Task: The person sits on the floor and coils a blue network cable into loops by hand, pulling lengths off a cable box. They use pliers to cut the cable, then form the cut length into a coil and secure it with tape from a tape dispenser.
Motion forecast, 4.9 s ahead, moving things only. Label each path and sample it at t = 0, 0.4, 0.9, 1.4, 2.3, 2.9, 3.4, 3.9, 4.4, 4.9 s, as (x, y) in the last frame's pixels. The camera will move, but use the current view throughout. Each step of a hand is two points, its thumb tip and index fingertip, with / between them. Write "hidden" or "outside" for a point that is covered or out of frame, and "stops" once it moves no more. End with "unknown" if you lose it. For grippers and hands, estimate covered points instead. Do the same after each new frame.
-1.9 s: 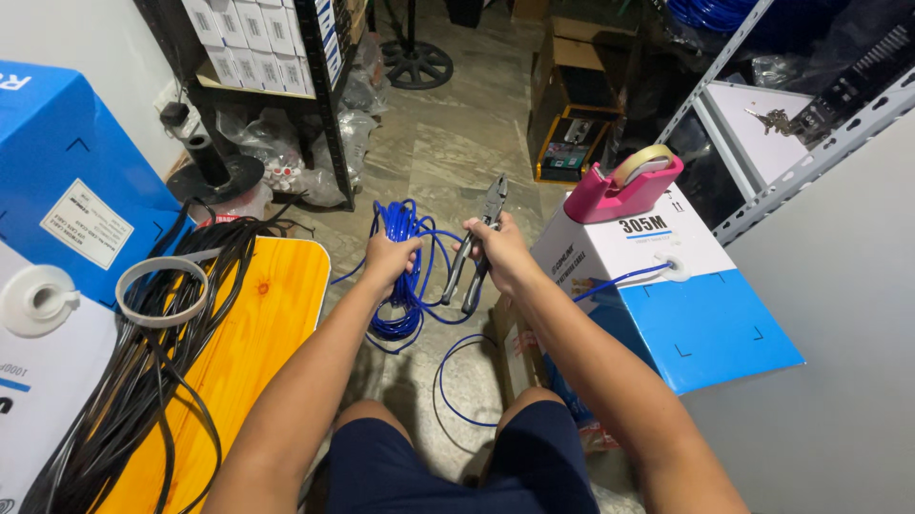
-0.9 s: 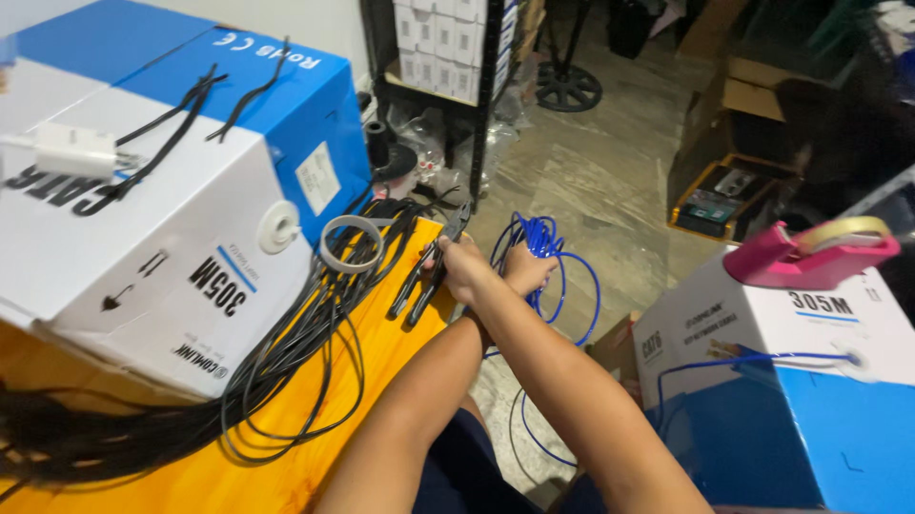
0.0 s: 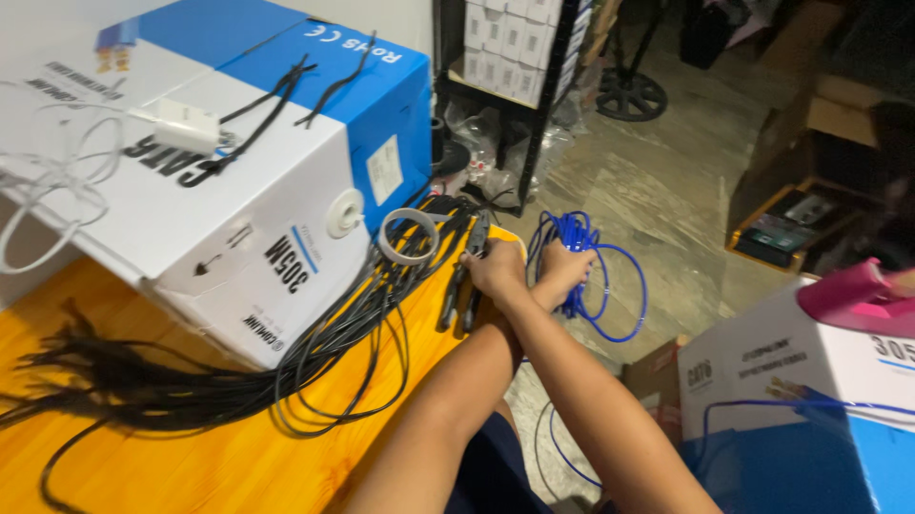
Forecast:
large blue cable coil: (578, 267) (622, 298) (655, 322) (661, 318) (669, 278) (625, 323) (654, 344) (631, 339) (605, 346) (622, 363)
left hand: (601, 245)/(594, 253) (620, 263)/(615, 261) (635, 294)/(636, 275) (641, 281)/(638, 265) (636, 254)/(628, 244) (621, 298)/(632, 282) (643, 316)/(663, 279) (628, 309)/(637, 297) (613, 323)/(618, 312) (637, 334)/(640, 325)
right hand: (462, 257)/(474, 254) (581, 250)/(583, 207) (682, 288)/(686, 275) (770, 268)/(697, 271) (680, 323)/(667, 300) (707, 312)/(743, 274) (670, 311)/(673, 294) (719, 291)/(688, 299) (743, 286)/(737, 295) (656, 337)/(670, 298)

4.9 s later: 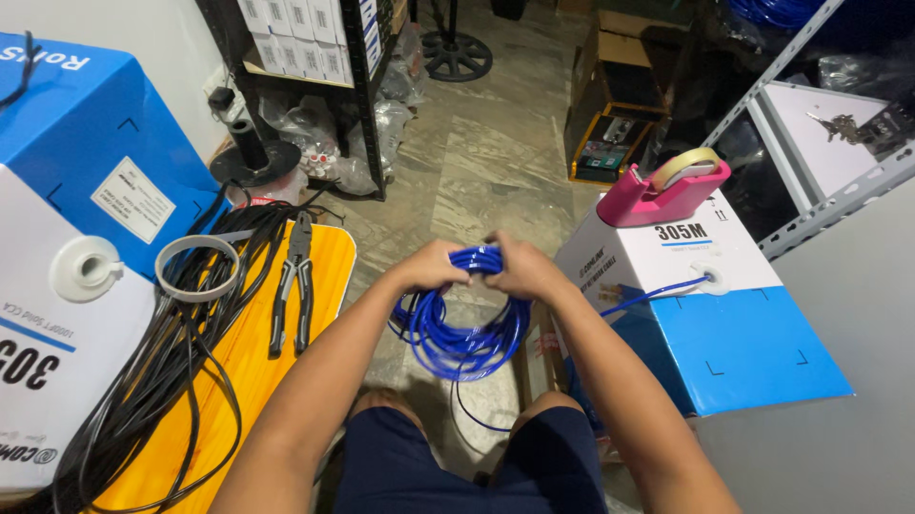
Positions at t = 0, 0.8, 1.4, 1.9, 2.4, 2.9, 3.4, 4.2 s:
large blue cable coil: (466, 313) (490, 294) (552, 267) (564, 267) (620, 263) (640, 284) (637, 287) (631, 285)
pink tape dispenser: (662, 190) (662, 190) (662, 190) (665, 187) (691, 200) stops
left hand: (470, 282)/(473, 273) (482, 262)/(477, 247) (567, 232)/(563, 215) (580, 233)/(585, 223) (642, 227)/(638, 223) (661, 255)/(656, 238) stops
right hand: (487, 279)/(491, 240) (503, 252)/(518, 244) (570, 230)/(595, 217) (616, 193)/(630, 190) (672, 237)/(670, 223) (690, 200)/(670, 221) (687, 197)/(674, 206) (668, 242)/(664, 244)

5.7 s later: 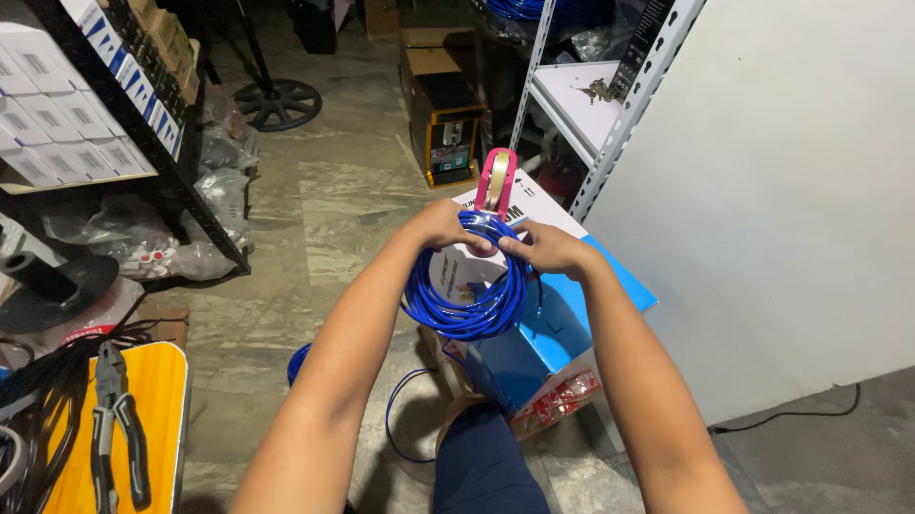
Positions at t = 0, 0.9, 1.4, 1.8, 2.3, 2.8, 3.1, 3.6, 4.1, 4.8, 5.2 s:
large blue cable coil: (467, 277) (449, 308) (437, 352) (428, 365) (423, 382) (415, 387) (415, 386) (418, 377) (420, 367) (344, 347) (314, 341)
left hand: (487, 251)/(476, 236) (474, 285)/(465, 264) (462, 326)/(454, 302) (457, 339)/(456, 312) (453, 357)/(451, 325) (444, 360)/(442, 329) (444, 358)/(434, 332) (442, 350)/(428, 326) (438, 337)/(419, 310) (341, 296)/(337, 286) (310, 292)/(308, 294)
right hand: (505, 244)/(514, 241) (503, 195)/(467, 237) (500, 196)/(461, 239) (494, 196)/(462, 238) (494, 196)/(464, 239) (485, 205)/(466, 237) (481, 208)/(465, 229) (480, 210)/(465, 224) (468, 226)/(455, 236) (331, 312)/(333, 317) (321, 324)/(306, 346)

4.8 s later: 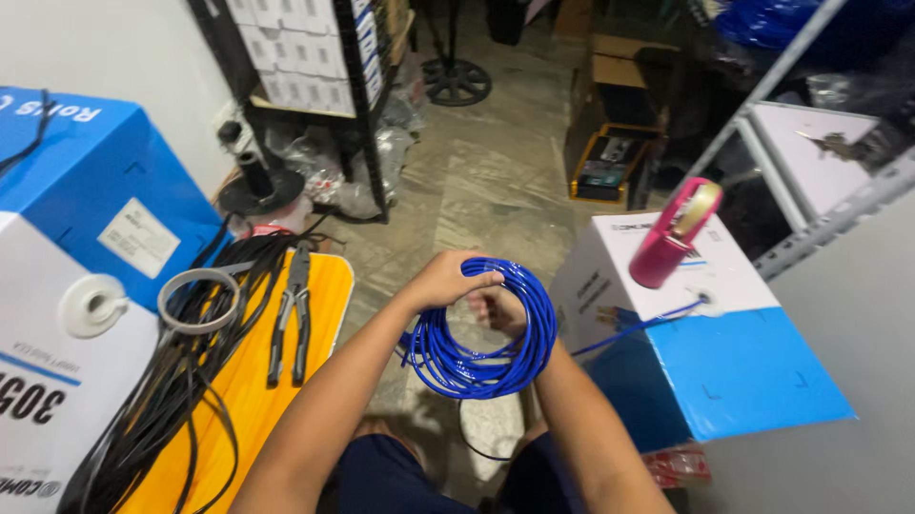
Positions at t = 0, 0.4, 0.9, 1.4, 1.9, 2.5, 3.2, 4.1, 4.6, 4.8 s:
large blue cable coil: (482, 328) (450, 311) (450, 301) (439, 297) (443, 312) (445, 321) (441, 312) (450, 324) stops
left hand: (498, 279)/(493, 268) (464, 264)/(458, 265) (464, 256)/(456, 253) (457, 252)/(449, 246) (464, 257)/(454, 264) (463, 266)/(451, 270) (458, 258)/(449, 261) (472, 268)/(462, 269) (468, 269)/(462, 281) (469, 265)/(463, 279)
right hand: (465, 289)/(465, 294) (450, 296)/(430, 310) (503, 290)/(494, 295) (458, 294)/(450, 284) (447, 303)/(443, 288) (437, 314)/(435, 318) (450, 329)/(445, 343) (498, 279)/(488, 291) (504, 243)/(501, 252) (501, 248)/(495, 259)

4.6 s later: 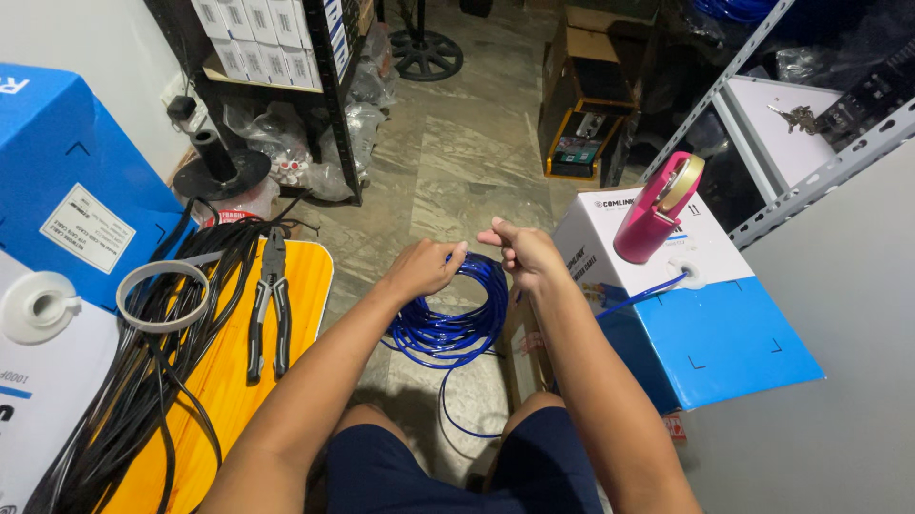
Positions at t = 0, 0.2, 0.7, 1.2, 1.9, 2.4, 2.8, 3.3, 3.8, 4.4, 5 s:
large blue cable coil: (448, 310) (449, 311) (456, 322) (459, 305) (456, 306) (453, 299) (462, 306) (473, 316) (466, 298) stops
left hand: (464, 248)/(457, 260) (465, 244)/(457, 258) (477, 256)/(466, 270) (491, 292)/(475, 254) (488, 292)/(489, 259) (465, 256)/(460, 252) (467, 258)/(462, 266) (478, 274)/(481, 254) (448, 268)/(459, 236) (449, 268)/(450, 250) (451, 273)/(452, 263)
right hand: (497, 220)/(494, 229) (495, 225)/(489, 237) (499, 226)/(499, 232) (494, 232)/(493, 241) (510, 214)/(486, 247) (467, 293)/(466, 273) (461, 273)/(454, 260) (460, 259)/(453, 256) (446, 271)/(443, 276) (457, 276)/(452, 282) (453, 278)/(450, 282)

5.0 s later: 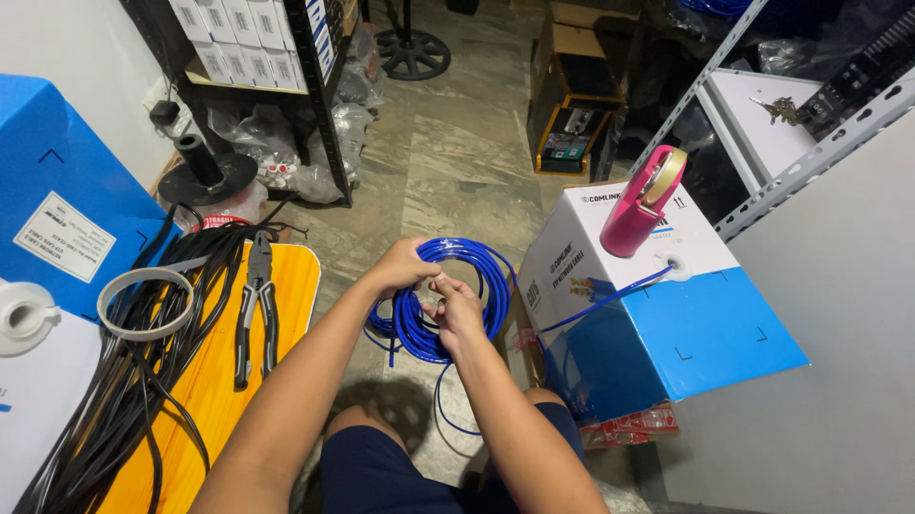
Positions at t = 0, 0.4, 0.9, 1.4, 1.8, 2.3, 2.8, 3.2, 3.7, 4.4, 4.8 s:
large blue cable coil: (450, 300) (452, 301) (438, 270) (443, 286) (449, 295) (439, 296) (436, 296) (450, 299) (447, 315) (465, 242) (472, 236)
left hand: (439, 270)/(440, 260) (442, 270)/(449, 259) (424, 244)/(429, 223) (433, 258)/(440, 242) (439, 264)/(443, 251) (443, 266)/(446, 249) (457, 265)/(452, 252) (454, 261)/(450, 259) (449, 281)/(448, 273) (438, 233)/(433, 233) (449, 238)/(441, 233)
right hand: (442, 275)/(439, 280) (452, 276)/(443, 279) (444, 280)/(439, 277) (444, 266)/(438, 268) (441, 272)/(435, 279) (449, 270)/(442, 276) (495, 234)/(483, 236) (469, 247)/(461, 235) (456, 277)/(447, 234) (490, 232)/(495, 228) (497, 238)/(494, 232)

